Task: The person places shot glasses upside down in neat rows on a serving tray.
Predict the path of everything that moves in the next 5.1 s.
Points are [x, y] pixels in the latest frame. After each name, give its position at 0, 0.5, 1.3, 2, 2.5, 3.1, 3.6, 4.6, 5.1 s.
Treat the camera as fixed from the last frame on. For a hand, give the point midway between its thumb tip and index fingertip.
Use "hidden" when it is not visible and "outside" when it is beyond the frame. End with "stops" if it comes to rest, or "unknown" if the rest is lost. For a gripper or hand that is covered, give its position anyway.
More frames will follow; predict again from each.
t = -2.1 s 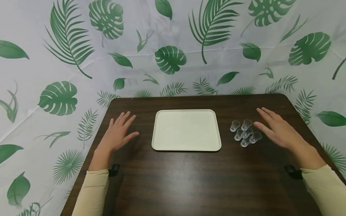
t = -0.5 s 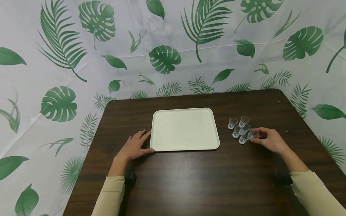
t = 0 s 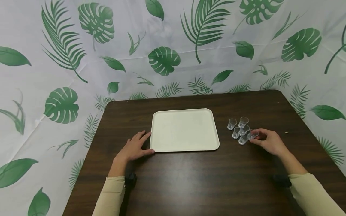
clear shot glass: [252, 135] [257, 132] [238, 119] [199, 124] [177, 121] [164, 122] stops
right hand: [252, 136] [256, 133] [241, 121] [200, 123] [177, 118] [164, 119] [164, 122] [168, 122] [175, 126]

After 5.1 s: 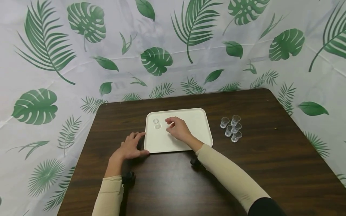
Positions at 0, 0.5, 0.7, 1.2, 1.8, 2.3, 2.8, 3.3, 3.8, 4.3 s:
clear shot glass: [236, 137] [236, 137] [236, 137] [236, 137] [236, 136] [236, 137] [236, 137] [234, 139] [218, 135] [193, 132]
right hand: [168, 125] [192, 125] [209, 126] [241, 137] [238, 138] [236, 139] [237, 139] [234, 141] [220, 138] [195, 131]

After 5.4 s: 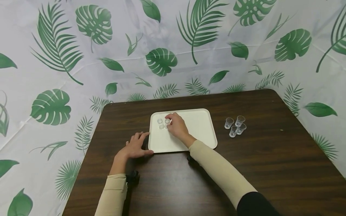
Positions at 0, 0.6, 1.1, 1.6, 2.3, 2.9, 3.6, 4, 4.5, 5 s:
right hand: [169, 121] [166, 121] [166, 121] [172, 124] [212, 120] [255, 124] [242, 130] stops

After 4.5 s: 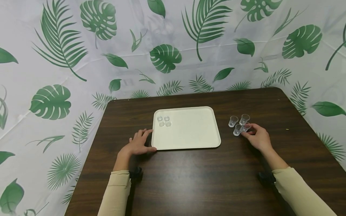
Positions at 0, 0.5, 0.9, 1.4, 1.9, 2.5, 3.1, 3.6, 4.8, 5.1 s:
clear shot glass: [245, 128] [246, 129] [250, 128] [255, 126] [241, 120] [214, 125] [193, 123] [181, 122] [175, 121] [175, 122]
right hand: [246, 129] [246, 130] [249, 130] [255, 129] [242, 123] [216, 125] [196, 120] [181, 121] [177, 119] [177, 119]

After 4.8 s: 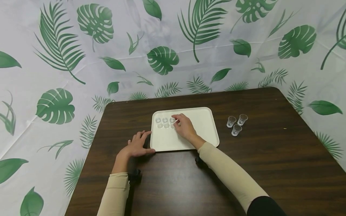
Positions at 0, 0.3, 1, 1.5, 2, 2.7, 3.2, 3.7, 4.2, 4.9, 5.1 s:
clear shot glass: [242, 119] [242, 119] [242, 119] [242, 119] [242, 119] [242, 120] [242, 120] [244, 119] [247, 110] [229, 105] [217, 109]
right hand: [175, 120] [175, 120] [178, 121] [205, 110] [255, 112] [243, 121] [243, 122] [244, 119] [247, 112] [230, 106] [220, 109]

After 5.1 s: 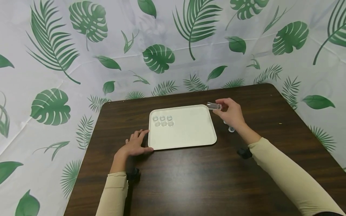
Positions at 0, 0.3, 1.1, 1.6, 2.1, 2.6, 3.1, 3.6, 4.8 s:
clear shot glass: [214, 106] [202, 114] [183, 121] [179, 121] stops
right hand: [217, 106] [204, 112] [183, 118] [179, 118] [178, 118] [178, 118] [181, 118] [192, 118] [232, 126]

